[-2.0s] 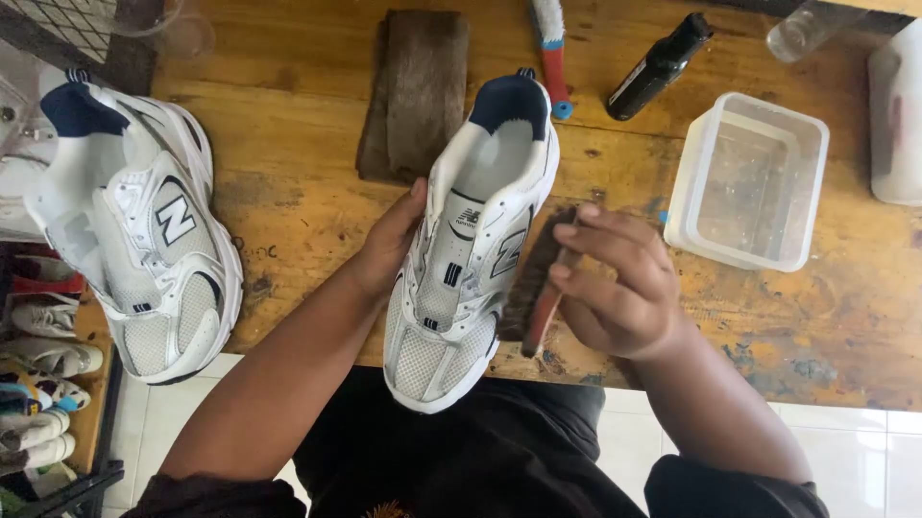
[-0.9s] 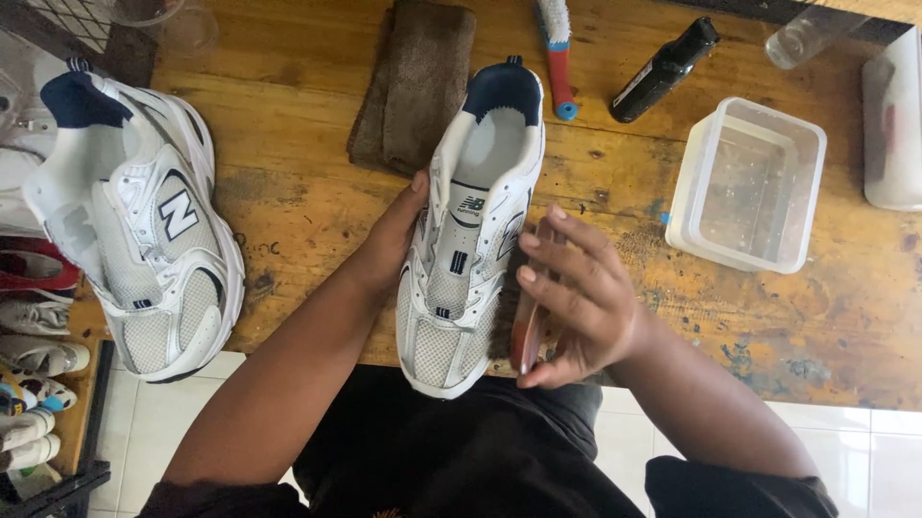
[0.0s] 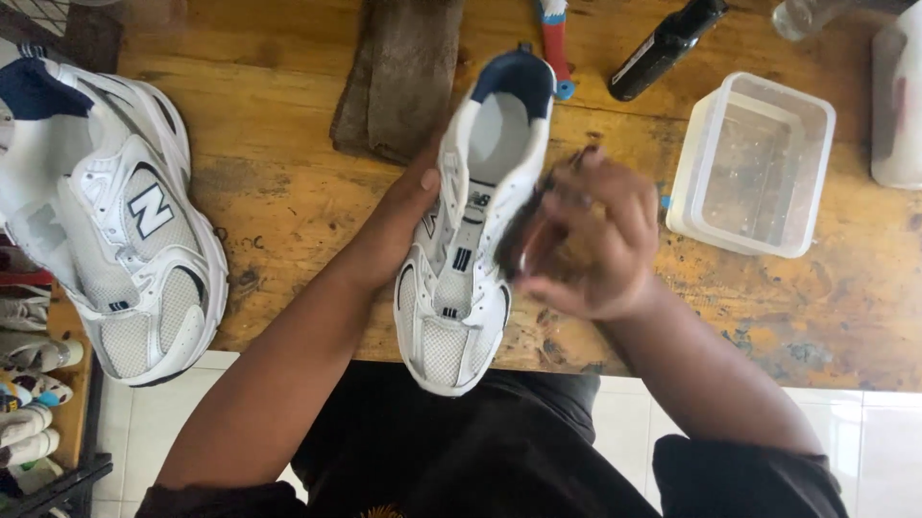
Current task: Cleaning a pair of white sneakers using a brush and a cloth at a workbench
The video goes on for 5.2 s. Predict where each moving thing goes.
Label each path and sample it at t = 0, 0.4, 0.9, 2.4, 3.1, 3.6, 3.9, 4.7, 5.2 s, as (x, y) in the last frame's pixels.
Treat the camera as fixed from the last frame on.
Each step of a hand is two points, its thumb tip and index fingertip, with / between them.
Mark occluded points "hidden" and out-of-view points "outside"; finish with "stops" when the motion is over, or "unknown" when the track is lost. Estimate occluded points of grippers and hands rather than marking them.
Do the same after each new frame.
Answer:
white sneaker with navy heel: (473, 226) (469, 223) (475, 218) (456, 201) (457, 200) (462, 203) (459, 196) (467, 197) (461, 204)
brown wooden shoe brush: (545, 219) (537, 249) (494, 328) (533, 274) (533, 280) (523, 298) (541, 249) (495, 339) (511, 322)
left hand: (448, 162)/(467, 105) (444, 167)/(470, 115) (436, 179)/(469, 110) (419, 166)/(447, 124) (420, 163)/(466, 134) (429, 170)/(456, 130) (421, 160)/(453, 130) (435, 166)/(454, 114) (426, 168)/(456, 125)
right hand: (511, 310)/(537, 229) (502, 324)/(524, 259) (489, 415)/(476, 361) (508, 325)/(525, 282) (508, 352)/(520, 291) (506, 373)/(499, 328) (504, 330)/(533, 249) (485, 436)/(476, 371) (496, 394)/(496, 355)

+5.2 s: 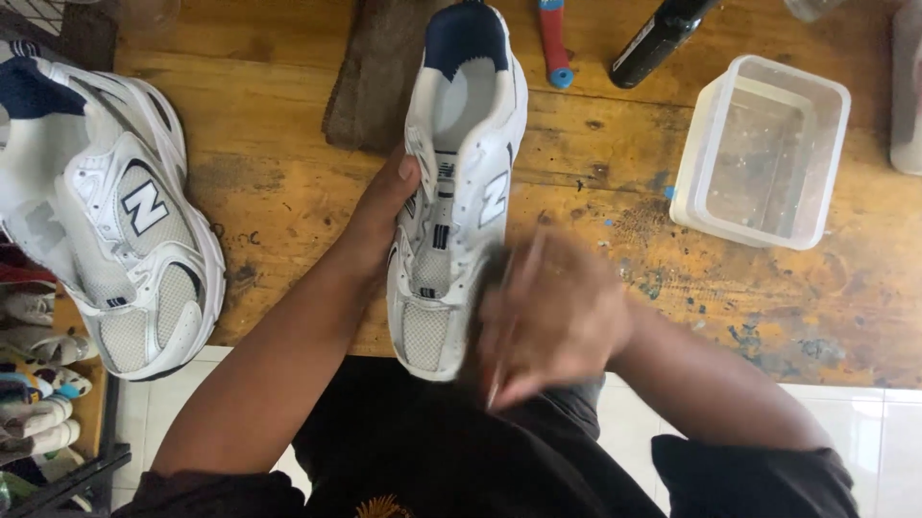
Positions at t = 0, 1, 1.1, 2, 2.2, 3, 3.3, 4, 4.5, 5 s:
white sneaker with navy heel: (454, 199) (464, 215) (466, 212) (463, 211) (462, 211) (458, 214) (460, 214) (459, 208) (453, 213) (458, 226)
brown wooden shoe brush: (501, 319) (486, 350) (491, 328) (506, 282) (506, 284) (534, 246) (540, 228) (532, 239) (493, 319) (508, 285)
left hand: (414, 162)/(450, 118) (429, 174)/(465, 119) (430, 175)/(466, 124) (428, 168)/(468, 124) (426, 176)/(466, 131) (423, 168)/(475, 132) (425, 168)/(466, 128) (422, 165)/(463, 129) (416, 166)/(460, 132) (424, 178)/(466, 133)
right hand: (486, 394)/(486, 354) (466, 432)/(452, 385) (477, 392)/(471, 338) (473, 357)/(471, 320) (487, 348)/(482, 309) (495, 325)/(503, 256) (508, 308)/(518, 237) (502, 316)/(512, 243) (462, 384)/(458, 359) (484, 360)/(478, 313)

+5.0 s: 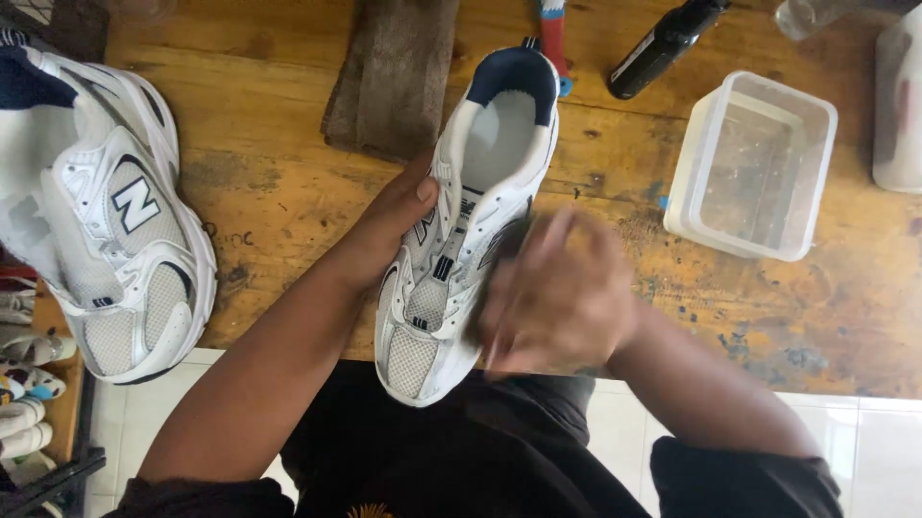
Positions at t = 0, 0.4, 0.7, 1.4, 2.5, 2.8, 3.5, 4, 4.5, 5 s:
white sneaker with navy heel: (461, 230) (461, 236) (464, 240) (463, 251) (470, 255) (472, 256) (476, 248) stops
brown wooden shoe brush: (511, 291) (550, 231) (517, 298) (521, 296) (541, 277) (500, 313) (502, 294) (581, 208) (530, 257) (514, 274)
left hand: (431, 182)/(470, 138) (440, 182)/(484, 151) (438, 188)/(489, 154) (442, 193)/(490, 161) (454, 203)/(494, 152) (459, 206)/(495, 157) (466, 210)/(488, 141) (459, 205)/(479, 145) (457, 197)/(471, 136) (458, 205)/(472, 137)
right hand: (487, 366)/(481, 318) (507, 283)/(527, 235) (493, 382)/(486, 344) (496, 374)/(486, 335) (508, 343)/(513, 308) (456, 392)/(462, 358) (457, 376)/(455, 334) (510, 272)/(541, 211) (476, 340)/(478, 293) (475, 340)/(473, 322)

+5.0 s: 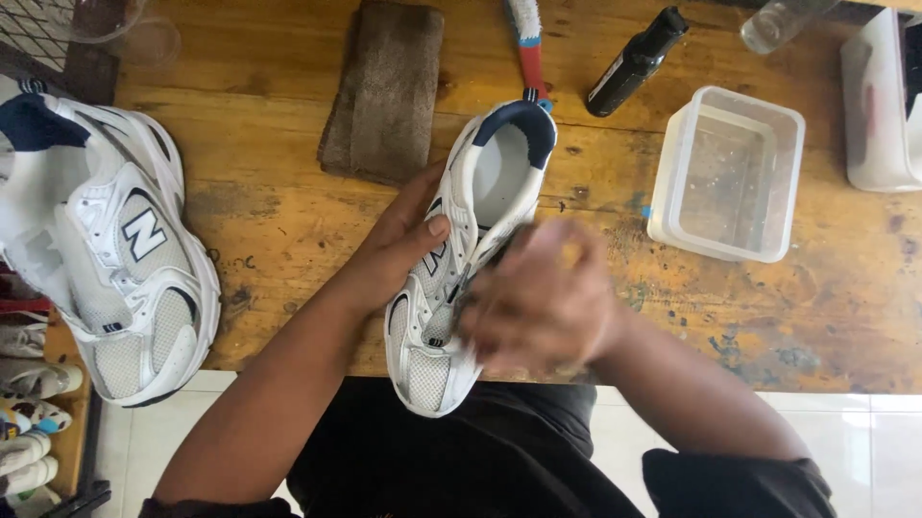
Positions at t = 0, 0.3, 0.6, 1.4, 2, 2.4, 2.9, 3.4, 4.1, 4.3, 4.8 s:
brown wooden shoe brush: (500, 285) (494, 291) (504, 280) (509, 275) (521, 268) (516, 280) (581, 192) (507, 280) (508, 283) (591, 194) (504, 281)
right hand: (466, 350)/(462, 332) (468, 353)/(464, 324) (458, 357)/(460, 318) (469, 345)/(472, 318) (491, 345)/(492, 290) (485, 366)/(480, 313) (521, 257)/(553, 200) (464, 352)/(464, 320) (473, 328)/(470, 298) (517, 251)/(549, 197) (459, 350)/(458, 314)

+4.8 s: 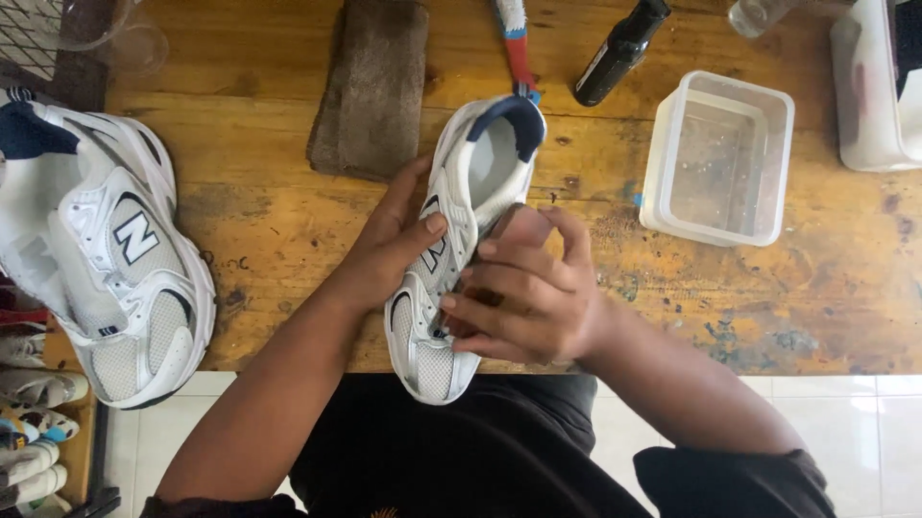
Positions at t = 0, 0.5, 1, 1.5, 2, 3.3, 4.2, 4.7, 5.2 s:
brown wooden shoe brush: (493, 270) (558, 188) (510, 249) (548, 206) (555, 195) (564, 184) (488, 285) (550, 203) (502, 292)
left hand: (443, 217)/(447, 159) (442, 218)/(442, 158) (443, 217)/(441, 151) (445, 225)/(449, 156) (440, 220)/(442, 155) (436, 221)/(441, 155) (423, 214)/(439, 151) stops
right hand: (450, 341)/(447, 305) (503, 251)/(548, 198) (462, 315)/(470, 276) (488, 265)/(509, 235) (494, 255)/(516, 230) (501, 244)/(550, 196) (463, 362)/(457, 318) (505, 278)/(530, 219) (474, 372)/(470, 330)

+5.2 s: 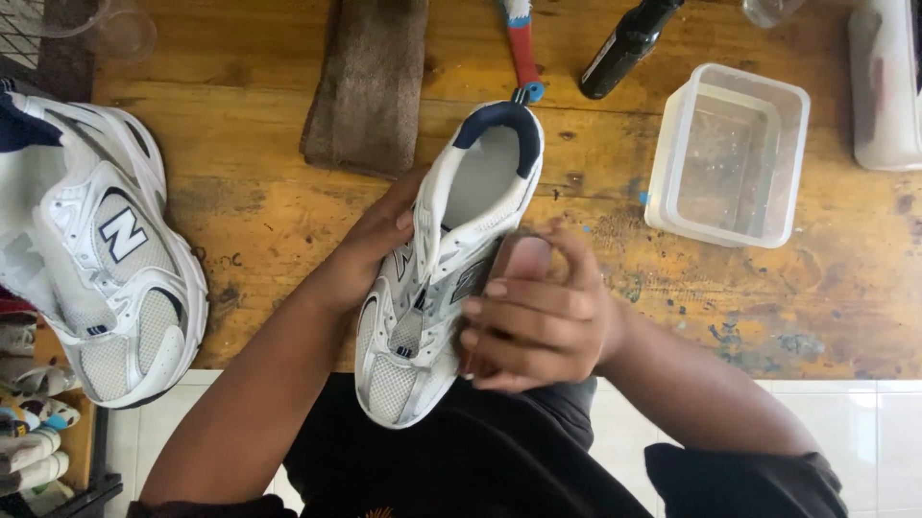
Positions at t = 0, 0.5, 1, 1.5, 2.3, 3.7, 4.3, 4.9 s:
white sneaker with navy heel: (444, 268) (444, 256) (460, 257) (462, 259) (464, 256) (444, 252) stops
brown wooden shoe brush: (501, 299) (551, 204) (585, 195) (608, 196) (536, 237) (522, 195) (487, 270) (478, 270)
left hand: (418, 213)/(453, 166) (418, 208)/(469, 162) (443, 209)/(443, 144) (428, 204)/(442, 175) (469, 236)/(484, 222) (470, 230)/(447, 243) (474, 227)/(457, 235) (473, 227)/(454, 240)
right hand: (471, 382)/(468, 338) (508, 283)/(532, 219) (567, 266)/(587, 181) (588, 254)/(607, 175) (527, 308)/(542, 228) (487, 272)/(532, 178) (471, 340)/(482, 267) (466, 342)/(477, 289)

